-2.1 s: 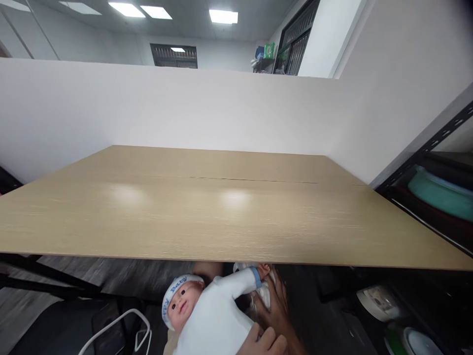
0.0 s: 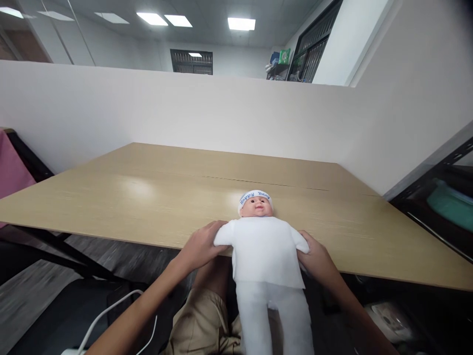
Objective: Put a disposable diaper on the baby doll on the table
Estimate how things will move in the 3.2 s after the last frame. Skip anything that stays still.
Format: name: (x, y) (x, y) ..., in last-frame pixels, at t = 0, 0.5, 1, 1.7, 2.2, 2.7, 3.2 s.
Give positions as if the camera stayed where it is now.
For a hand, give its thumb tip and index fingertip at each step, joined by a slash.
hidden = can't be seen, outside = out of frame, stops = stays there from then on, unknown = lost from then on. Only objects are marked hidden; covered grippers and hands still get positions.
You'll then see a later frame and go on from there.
baby doll in white outfit: (268, 274) (265, 265) (256, 227) (248, 191) (246, 186) stops
left hand: (227, 244)/(231, 227) (224, 235)/(218, 223) (224, 206)/(217, 200) (224, 177)/(217, 171) (216, 176)/(213, 169) (213, 174)/(211, 171) (212, 175)/(210, 174)
right hand: (290, 245)/(289, 241) (297, 245)/(297, 241) (281, 213)/(282, 211) (269, 183)/(273, 183) (273, 183)/(276, 175) (275, 182)/(277, 177) (277, 182)/(279, 179)

